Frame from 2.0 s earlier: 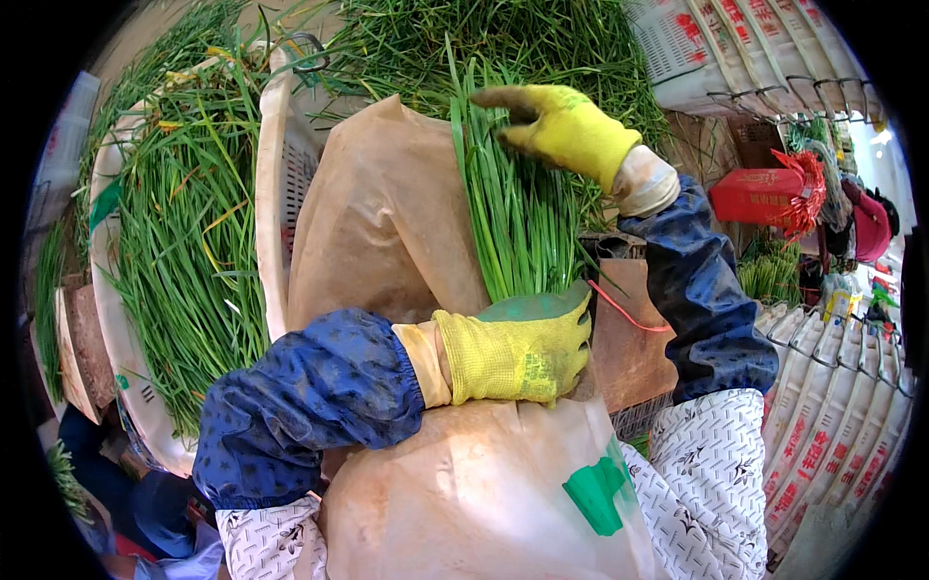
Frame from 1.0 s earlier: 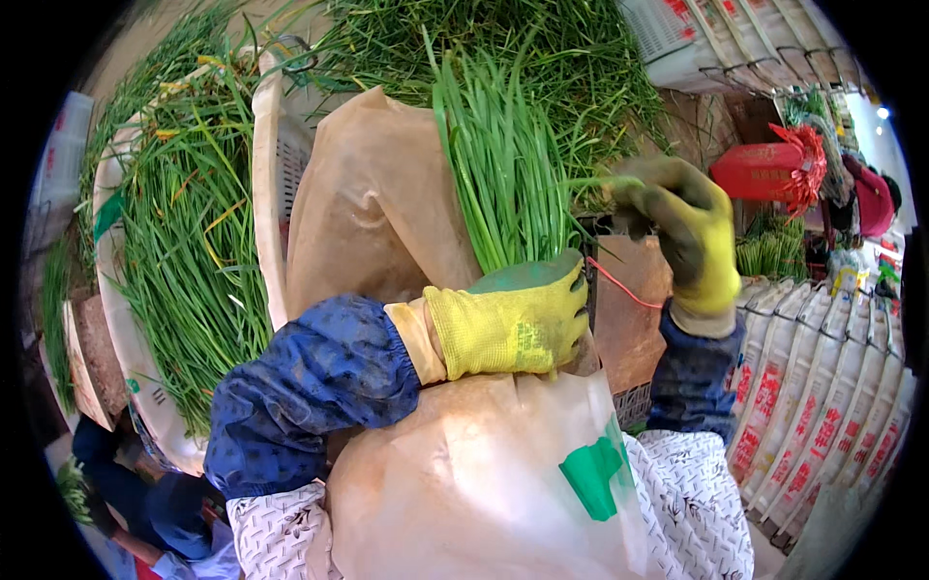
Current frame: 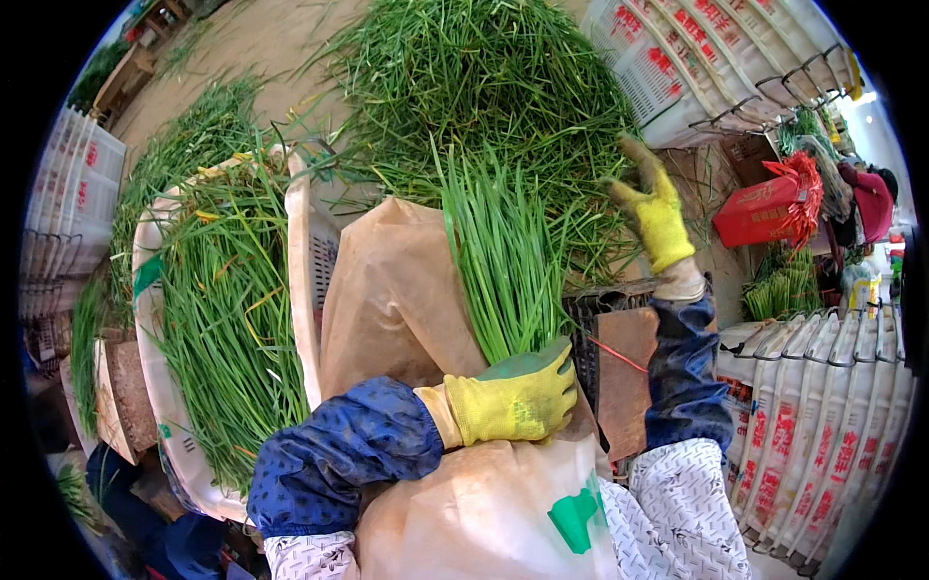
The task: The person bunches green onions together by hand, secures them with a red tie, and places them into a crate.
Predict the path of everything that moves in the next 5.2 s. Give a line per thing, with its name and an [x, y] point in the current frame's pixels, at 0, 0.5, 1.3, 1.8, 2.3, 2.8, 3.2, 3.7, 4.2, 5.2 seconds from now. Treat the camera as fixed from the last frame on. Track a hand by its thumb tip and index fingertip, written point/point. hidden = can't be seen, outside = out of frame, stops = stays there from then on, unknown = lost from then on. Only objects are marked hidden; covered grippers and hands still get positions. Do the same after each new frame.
bunch of green onions: [511, 283] [521, 288] [539, 39] [599, 76] [437, 314] [386, 303] [416, 287] [404, 298] [377, 327] [348, 351]
left hand: [543, 418]/[543, 406] [565, 411]/[562, 401] outside unknown
right hand: [608, 180]/[626, 137] [559, 175]/[559, 146] [468, 37]/outside [339, 15]/outside [311, 295]/[292, 230] [619, 205]/[611, 165] [257, 372]/[248, 273] [274, 375]/[246, 327] [507, 238]/[493, 192] [326, 119]/[318, 126]

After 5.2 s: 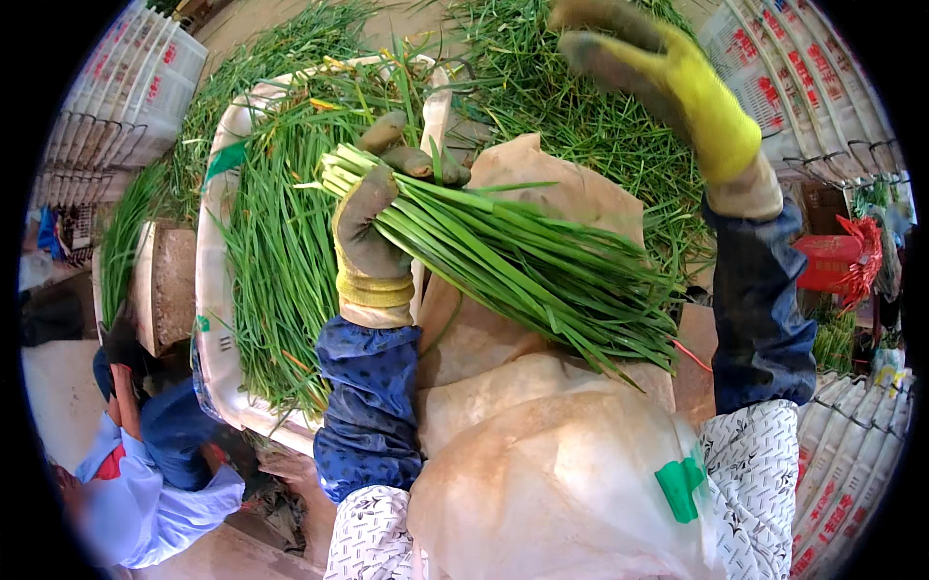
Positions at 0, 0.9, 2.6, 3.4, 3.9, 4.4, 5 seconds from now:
bunch of green onions: [501, 254] [519, 257] [539, 284] [500, 241] [493, 254] [482, 266] [517, 268]
left hand: [373, 182]/[399, 116] [380, 170]/[401, 120] [366, 182]/[374, 137] [314, 229]/[324, 204] [315, 229]/[322, 196] [349, 212]/[369, 162] [432, 199]/[424, 159]
right hand: [584, 27]/[557, 30] [591, 222]/[584, 205] [527, 147]/[518, 99] [725, 228]/[746, 184] [614, 176]/[600, 165] outside outside

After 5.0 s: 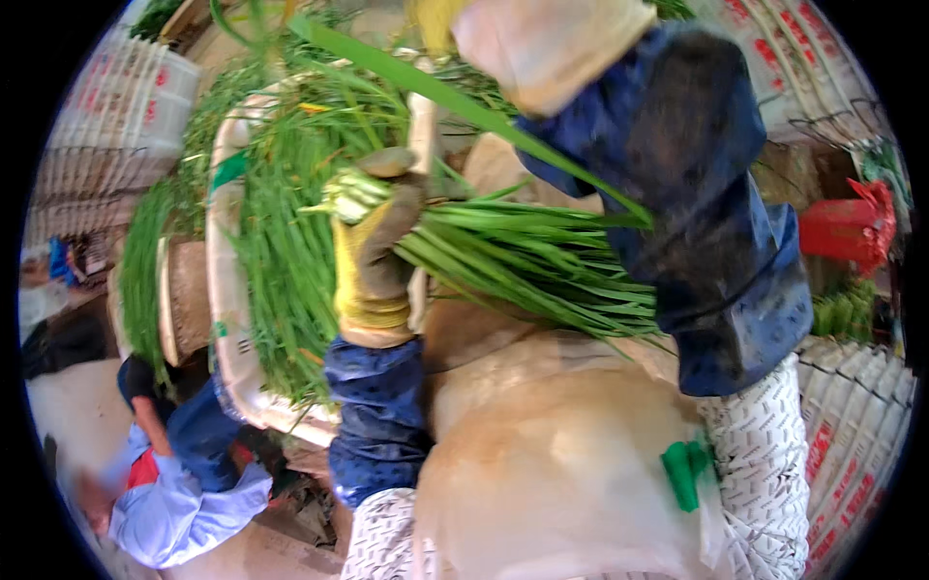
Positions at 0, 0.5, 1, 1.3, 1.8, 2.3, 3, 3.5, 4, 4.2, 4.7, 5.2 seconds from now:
bunch of green onions: [501, 254] [532, 264] [519, 287] [516, 288] [494, 275] [487, 271] [511, 296] [480, 298] [468, 292] [461, 281] [492, 288] [519, 272]
left hand: [408, 197]/[399, 160] [372, 232]/[365, 188] [324, 269]/[294, 229] [325, 256]/[298, 221] [333, 249]/[325, 200] [363, 215]/[373, 170] [341, 285]/[318, 239] [324, 292]/[308, 255] [341, 279]/[322, 250] [339, 266]/[336, 226] [344, 233]/[363, 195] [329, 218]/[341, 187]
right hand: outside [681, 97]/[670, 70] [705, 188]/[687, 167] [671, 242]/[660, 215] [687, 173]/[656, 182] outside [612, 217]/[579, 133] [532, 257]/[513, 234] [538, 159]/[519, 138] [497, 83]/[462, 42] [491, 27]/outside [593, 1]/outside

